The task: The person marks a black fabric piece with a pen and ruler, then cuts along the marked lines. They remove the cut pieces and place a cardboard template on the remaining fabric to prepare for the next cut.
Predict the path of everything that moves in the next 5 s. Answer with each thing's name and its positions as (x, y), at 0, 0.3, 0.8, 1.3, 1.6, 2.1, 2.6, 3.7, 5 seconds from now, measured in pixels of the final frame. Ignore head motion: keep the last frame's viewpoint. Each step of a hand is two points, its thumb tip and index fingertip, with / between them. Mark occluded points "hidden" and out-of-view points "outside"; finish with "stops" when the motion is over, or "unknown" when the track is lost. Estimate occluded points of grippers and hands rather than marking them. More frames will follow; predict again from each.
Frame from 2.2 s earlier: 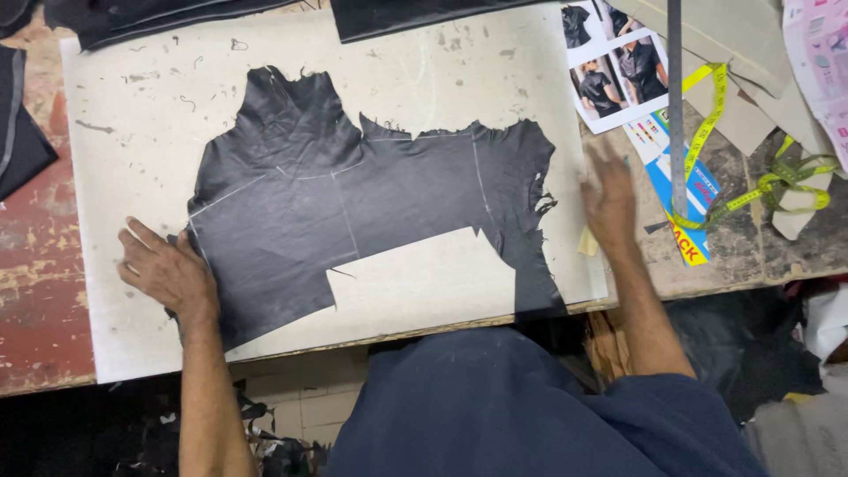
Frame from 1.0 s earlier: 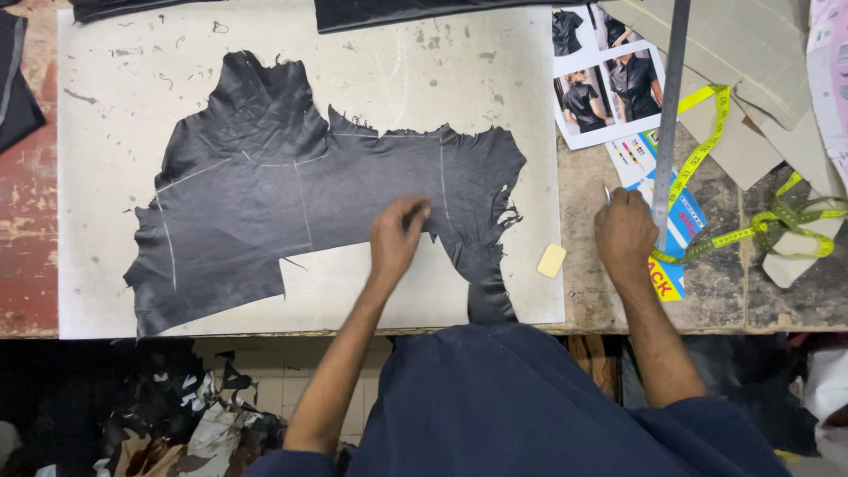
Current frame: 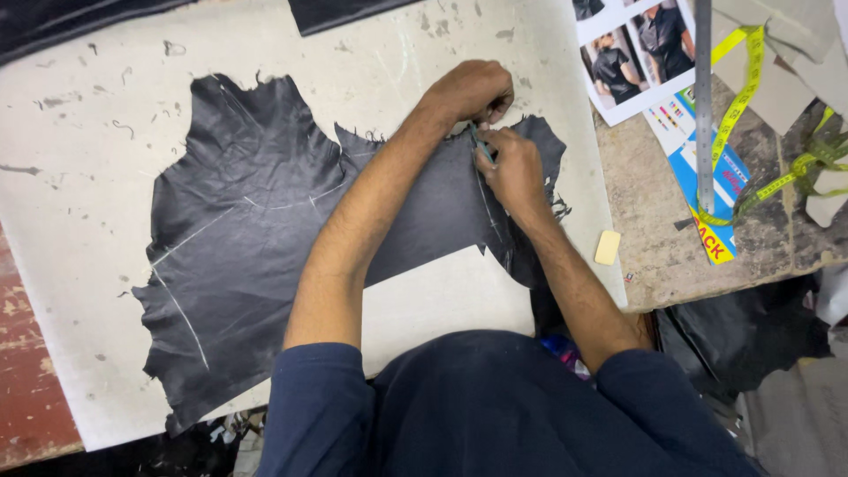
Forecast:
teal utility knife: (482, 146) (486, 165) (516, 255) (561, 233) (502, 226) (475, 225) (541, 191) (287, 298) (216, 322)
left hand: (485, 115)/(488, 116) (496, 114)/(490, 121) (496, 110)/(490, 123) (436, 209)/(442, 191) (418, 260)/(401, 241) (469, 235)/(422, 212) (462, 238)/(402, 216) (172, 351)/(130, 340) (179, 358)/(142, 340)
right hand: (477, 151)/(481, 132) (479, 167)/(480, 144) (510, 258)/(508, 238) (560, 243)/(554, 219) (503, 226)/(486, 224) (480, 226)/(461, 223) (529, 207)/(502, 203) (305, 297)/(273, 303) (230, 321)/(206, 328)

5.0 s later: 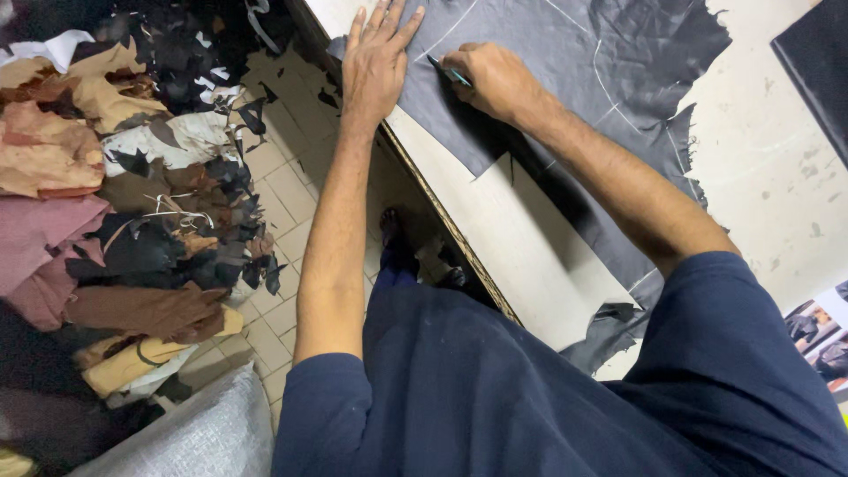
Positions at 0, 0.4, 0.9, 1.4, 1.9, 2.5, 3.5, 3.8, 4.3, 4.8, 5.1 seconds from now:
teal utility knife: (453, 74) (544, 184) (516, 171) (513, 218) (655, 311) (737, 450) (685, 290) (666, 279) (662, 308) (667, 321) (667, 319)
long steel ruler: hidden hidden hidden hidden hidden outside (579, 168) (592, 205) (596, 210) stops
left hand: (401, 49)/(420, 5) (400, 43)/outside (405, 37)/outside (395, 49)/(381, 44) (433, 82)/(431, 44) (342, 116)/(347, 101) (503, 160)/(505, 146) (450, 97)/(465, 70) (465, 95)/(470, 74) stops
right hand: (458, 87)/(444, 66) (545, 195)/(530, 172) (500, 186)/(496, 170) (505, 222)/(514, 207) (649, 324)/(678, 312) (714, 428)/(728, 451) (667, 292)/(667, 283) (653, 281)/(653, 270) (649, 310)/(670, 291) (654, 324)/(669, 303) (654, 320)/(667, 302)

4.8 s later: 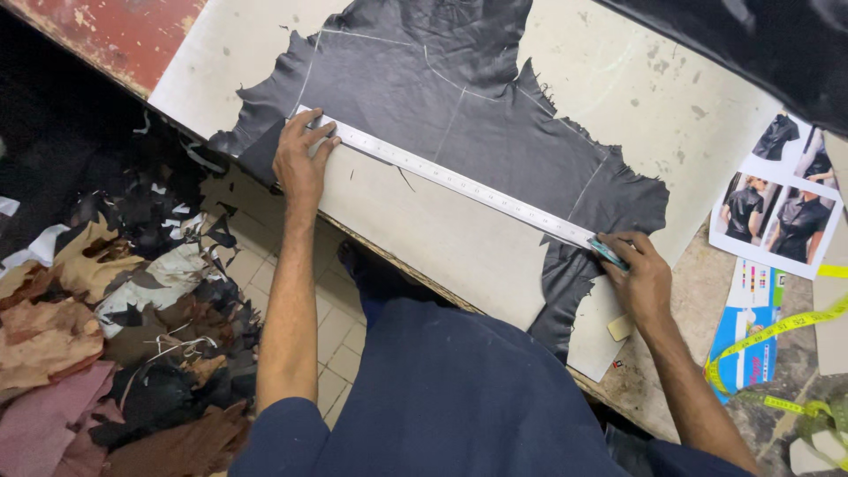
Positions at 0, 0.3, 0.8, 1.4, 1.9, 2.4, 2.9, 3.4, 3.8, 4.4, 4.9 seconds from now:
teal utility knife: (608, 253) (608, 252) (605, 247) (604, 246) (611, 235) (358, 128) (333, 124) (469, 182) (419, 178) (371, 138) (463, 206)
long steel ruler: (461, 184) (461, 183) (462, 179) (469, 182) (464, 180) (439, 171) (433, 171) (437, 174) (453, 181) (459, 180) (484, 204)
left hand: (338, 144)/(333, 123) (338, 140)/(333, 122) (338, 135)/(333, 116) (369, 136)/(337, 120) (347, 129)/(329, 122) (312, 107)/(316, 91) (314, 105)/(319, 99) (317, 106)/(318, 94) (314, 107)/(318, 93) (333, 51)/(326, 19) (331, 66)/(339, 30)
right hand: (600, 261)/(601, 236) (599, 258)/(599, 236) (604, 256)/(601, 234) (602, 255)/(599, 232) (602, 246)/(608, 221) (363, 140)/(340, 119) (339, 137)/(315, 121) (471, 189)/(445, 176) (438, 195)/(418, 178) (368, 145)/(376, 123) (450, 213)/(464, 194)

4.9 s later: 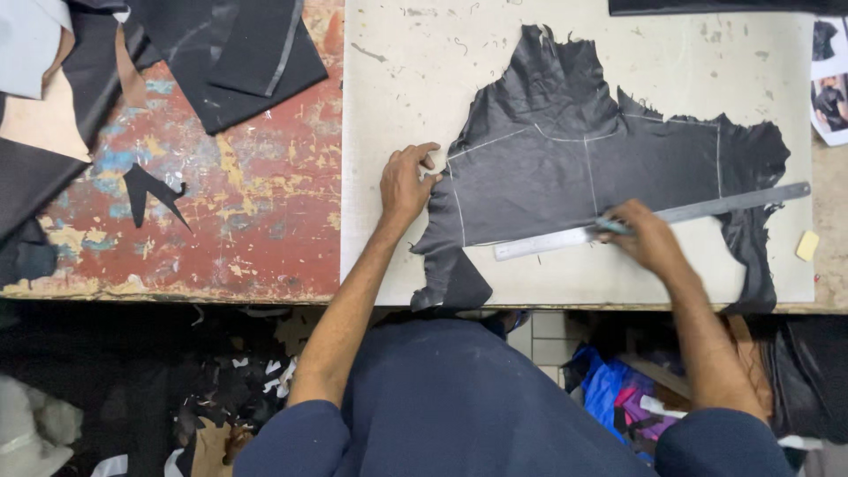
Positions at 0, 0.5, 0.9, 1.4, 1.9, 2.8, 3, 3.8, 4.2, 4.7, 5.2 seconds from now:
teal utility knife: (611, 227) (474, 191) (466, 184) (481, 258) (487, 289) outside (790, 202) outside outside outside outside
long steel ruler: (656, 219) (658, 220) (658, 220) (658, 220) (658, 220) (663, 220) (647, 218) (710, 198) (771, 117) (703, 183) (718, 170)
bent black leather offcut: hidden hidden hidden (448, 263) (448, 263) (742, 140) outside stops
left hand: (439, 181)/(436, 149) (449, 178)/(463, 152) (450, 178)/(463, 155) (453, 180)/(463, 157) (449, 219)/(431, 200) (603, 259)/(602, 236) (639, 241)/(644, 210) (671, 204)/(683, 188) (665, 201)/(631, 158) (598, 172)/(597, 129) (627, 178)/(614, 153)
right hand: (602, 238)/(604, 217) (470, 195)/(470, 171) (462, 188)/(461, 169) (475, 256)/(474, 236) (476, 296)/(487, 276) (822, 167)/(826, 165) (775, 202)/(783, 193) outside outside (846, 188)/(845, 194) (829, 177)/(828, 190)

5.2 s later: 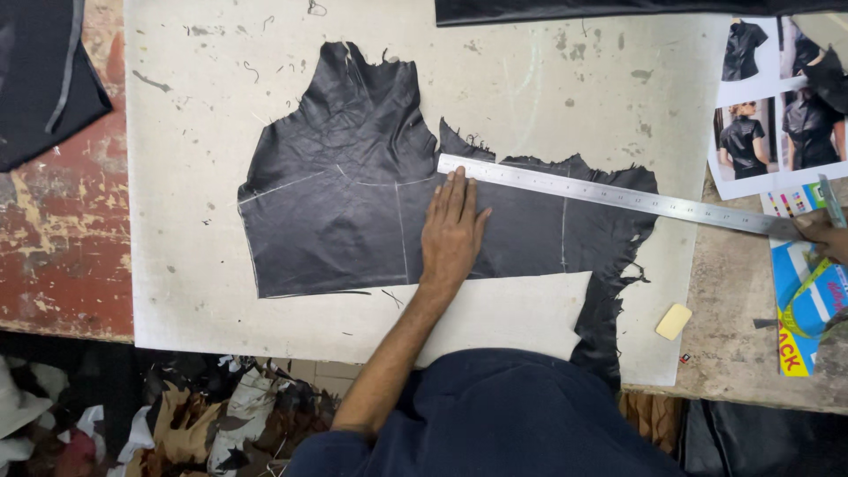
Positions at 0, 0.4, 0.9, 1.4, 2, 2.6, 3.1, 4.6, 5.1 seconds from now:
teal utility knife: (832, 203) (835, 192) (823, 198) (829, 190) (475, 157) (460, 158) (665, 166) (544, 194) (365, 174)
long steel ruler: (625, 199) (630, 195) (623, 199) (625, 195) (645, 191) (641, 191) (640, 193) (650, 166) (650, 166)
left hand: (487, 212)/(470, 183) (493, 207)/(465, 180) (494, 208)/(462, 179) (491, 206)/(467, 176) (522, 225)/(504, 182) (517, 232)/(498, 193) (515, 220)/(508, 173) (289, 194)/(250, 171) (346, 157)/(361, 137)
right hand: (777, 215)/(775, 230) (781, 208)/(778, 221) (780, 207)/(784, 216) (787, 202)/(803, 202) (495, 170)/(487, 152) (483, 172)/(467, 151) (698, 173)/(679, 155) (541, 193)/(541, 180) (368, 183)/(369, 171)

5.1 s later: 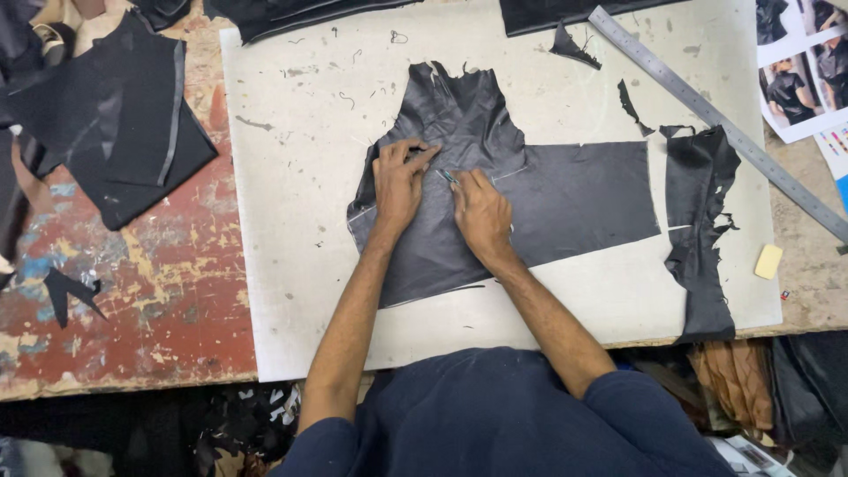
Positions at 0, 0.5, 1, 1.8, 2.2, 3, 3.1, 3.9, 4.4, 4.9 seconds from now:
teal utility knife: (449, 179) (455, 187) (515, 206) (587, 173) (601, 160) (575, 78) (571, 63) (419, 195) (407, 200) (506, 150)
left hand: (424, 169)/(439, 147) (434, 168)/(457, 160) (435, 174)/(460, 165) (476, 226)/(459, 179) (480, 233)/(463, 183) (483, 229)/(465, 178) (483, 224)/(464, 174) (333, 225)/(330, 200) (370, 235)/(361, 206) (367, 240)/(362, 211)
right hand: (453, 187)/(453, 175) (454, 191)/(457, 184) (487, 202)/(474, 194) (551, 197)/(535, 190) (564, 191)/(553, 186) (579, 142)/(552, 149) (578, 124)/(555, 128) (396, 208)/(382, 207) (384, 227)/(373, 219) (478, 174)/(473, 167)

